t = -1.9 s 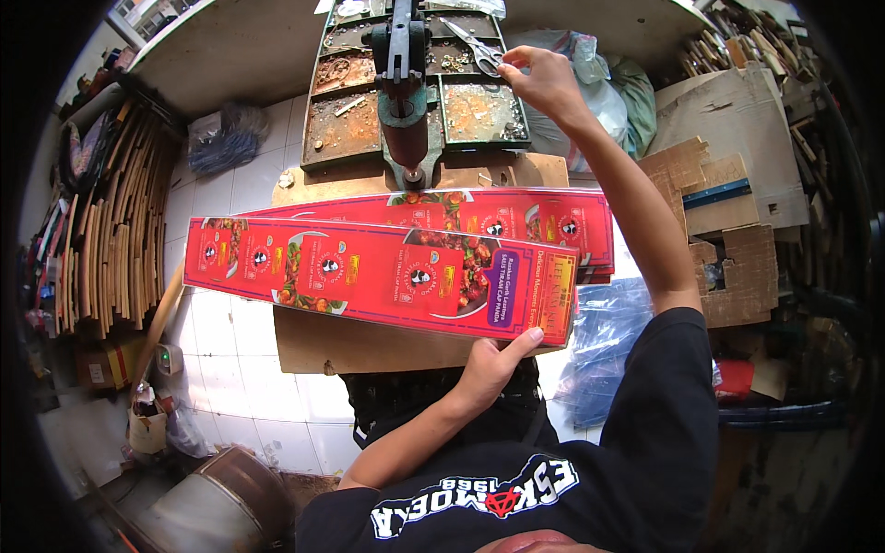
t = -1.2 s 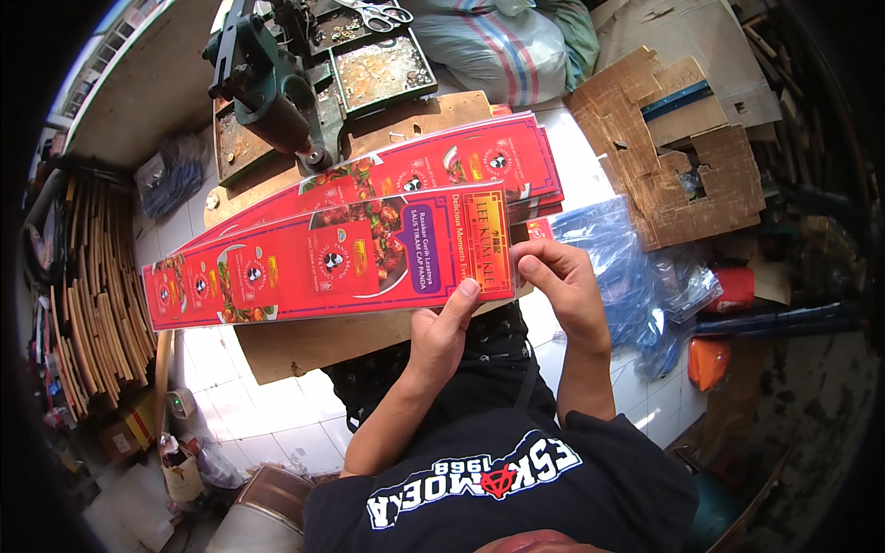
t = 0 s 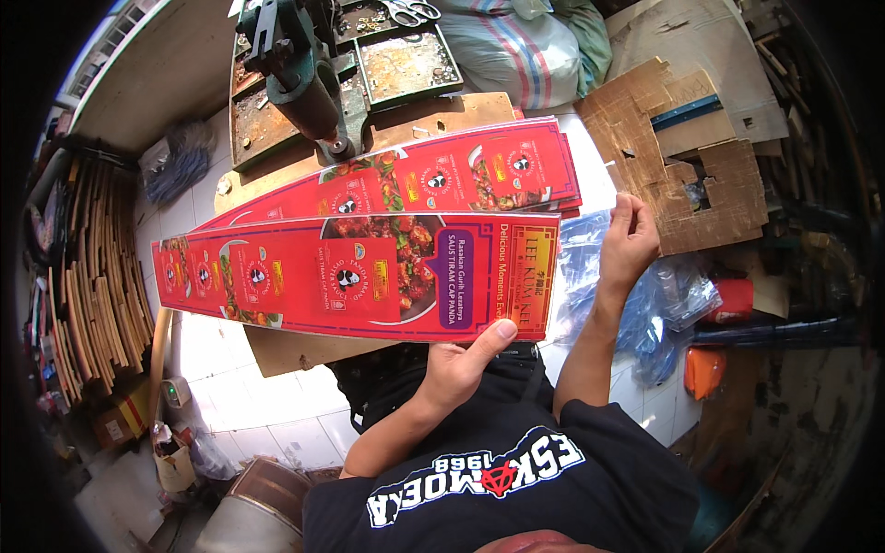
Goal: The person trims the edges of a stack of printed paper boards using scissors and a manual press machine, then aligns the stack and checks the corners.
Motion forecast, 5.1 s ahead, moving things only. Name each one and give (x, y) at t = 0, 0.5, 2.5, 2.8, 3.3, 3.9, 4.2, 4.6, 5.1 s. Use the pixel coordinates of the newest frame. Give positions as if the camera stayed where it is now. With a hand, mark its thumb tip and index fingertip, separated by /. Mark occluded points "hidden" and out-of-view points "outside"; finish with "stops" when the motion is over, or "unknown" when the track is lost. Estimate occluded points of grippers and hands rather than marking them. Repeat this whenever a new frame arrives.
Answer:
red printed paper board: (357, 275) (337, 280) (402, 368) (418, 361) (536, 319) (724, 277) (698, 209) (518, 214) (434, 233)
left hand: (503, 320)/(507, 291) (481, 312)/(481, 286) (381, 404)/(344, 352) (376, 365)/(370, 344) (437, 353)/(418, 298) (383, 321)/(381, 284) (389, 312)/(390, 282) (346, 260)/(349, 218) (328, 204)/(329, 186)
right hand: (620, 198)/(619, 201) (629, 234)/(626, 221) (577, 265)/(543, 259) (550, 251)/(503, 247) (581, 263)/(563, 262) (771, 210)/(749, 165) (736, 144)/(668, 102) (560, 185)/(551, 167) (490, 209)/(461, 181)

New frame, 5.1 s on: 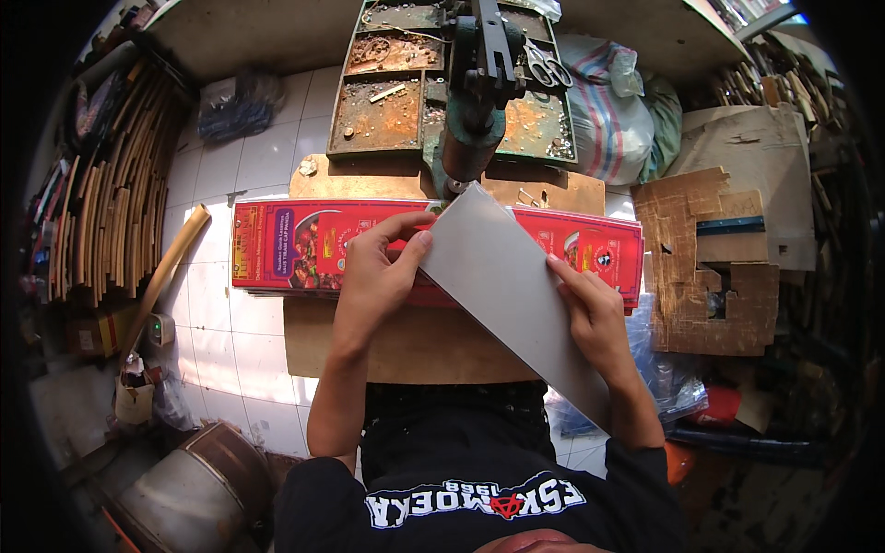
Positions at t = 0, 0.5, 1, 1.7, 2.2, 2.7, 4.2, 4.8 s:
red printed paper board: (519, 297) (509, 283) (512, 278) (510, 278) (512, 280) (515, 278) (555, 320) (621, 314)
left hand: (428, 234)/(430, 215) (416, 224)/(425, 206) (426, 222)/(429, 203) (424, 220)/(429, 203) (421, 217)/(430, 200) (423, 217)/(430, 202) (449, 281)/(459, 258) (441, 315)/(448, 305)
right hand: (569, 289)/(555, 257) (561, 272)/(546, 239) (570, 271)/(552, 237) (564, 267)/(549, 234) (555, 265)/(547, 232) (556, 264)/(547, 231) (587, 337)/(603, 299) (606, 367)/(601, 375)

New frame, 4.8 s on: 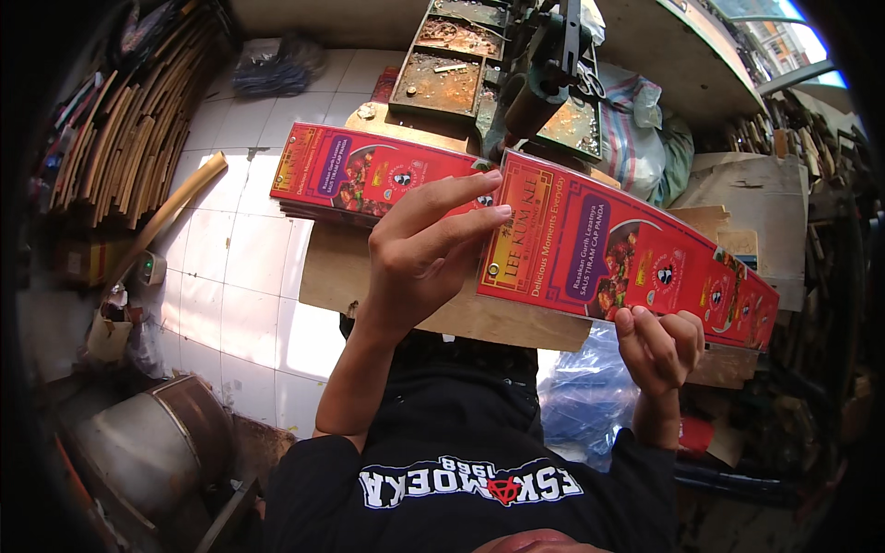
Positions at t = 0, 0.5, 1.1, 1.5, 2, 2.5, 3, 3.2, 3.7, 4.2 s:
red printed paper board: (636, 263) (648, 288) (671, 315) (666, 323) (666, 324) (663, 322) (662, 313) (660, 321) (667, 322) (578, 303)
left hand: (490, 232)/(508, 210) (537, 276)/(549, 275) (570, 139)/(567, 138) (546, 123)/(543, 124) (542, 119)/(539, 118) (550, 195)/(559, 189) (476, 142)/(469, 125) (489, 143)/(483, 120) (488, 147)/(485, 115) (509, 196)/(512, 180)
right hand: (619, 315)/(618, 315) (642, 324)/(645, 321) (671, 346)/(687, 339) (666, 349)/(681, 345) (665, 348)/(681, 343) (664, 345)/(678, 341) (664, 339)/(680, 333) (664, 344)/(680, 338) (674, 345)/(693, 336) (608, 282)/(615, 254)

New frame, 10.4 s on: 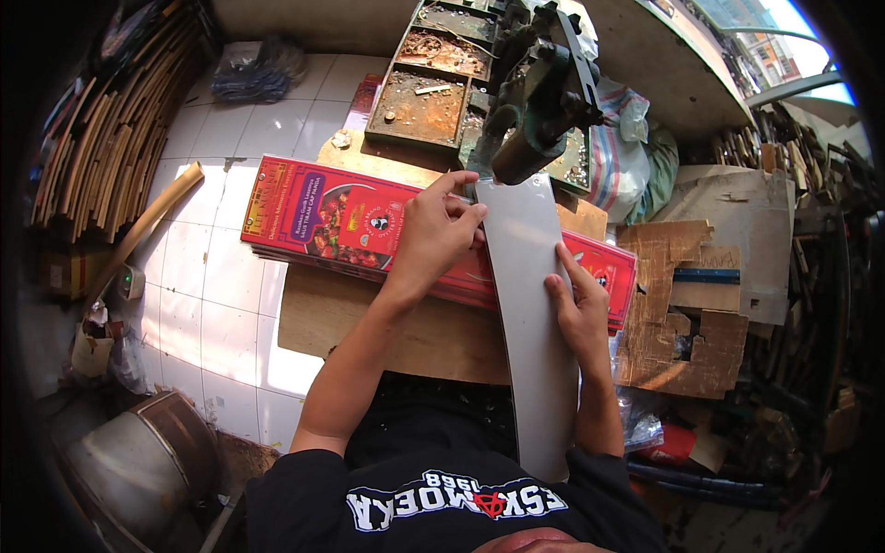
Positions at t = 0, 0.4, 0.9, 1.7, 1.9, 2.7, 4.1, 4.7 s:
red printed paper board: (532, 315) (533, 315) (531, 316) (554, 352) (550, 382) (572, 388) (472, 310) (447, 243)
left hand: (483, 209)/(476, 180) (484, 207)/(476, 179) (482, 211)/(475, 184) (499, 283)/(496, 243) (493, 303)/(505, 283) (387, 359)/(446, 300) (274, 302)/(278, 287) (265, 286)/(253, 269)
right hand: (551, 278)/(563, 244) (550, 277)/(563, 244) (550, 279)/(562, 246) (573, 358)/(606, 318) (561, 418)/(615, 332) (545, 405)/(626, 376) (467, 351)/(448, 288) (472, 278)/(492, 222)

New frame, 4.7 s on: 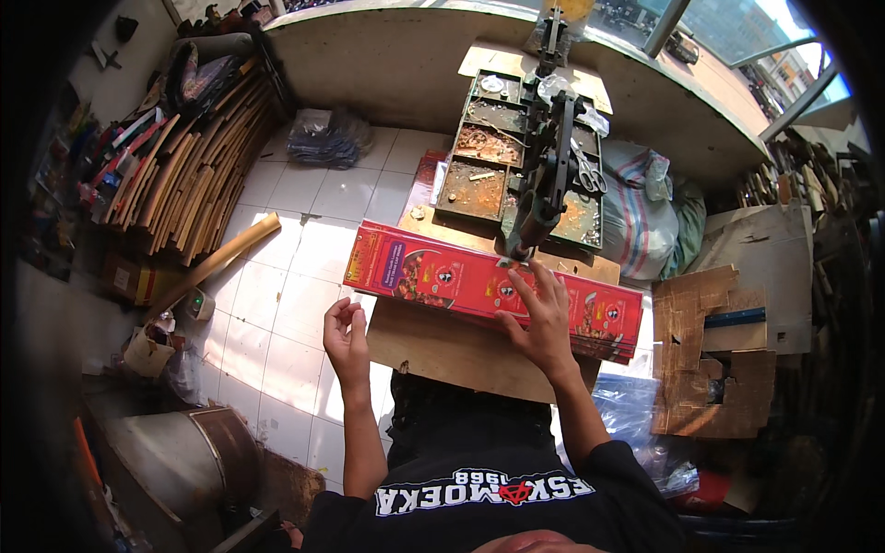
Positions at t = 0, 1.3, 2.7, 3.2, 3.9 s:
stack of red printed boards: (491, 297) (526, 309) (516, 295) (515, 284) (507, 285)
left hand: (358, 311)/(348, 299) (358, 257)/(363, 253) (352, 258)/(350, 235) (351, 250)/(350, 230) (332, 243)/(332, 238)
right hand: (508, 313)/(521, 272) (649, 324)/(646, 313) (658, 320)/(648, 301) (650, 310)/(648, 297) (647, 315)/(646, 307)

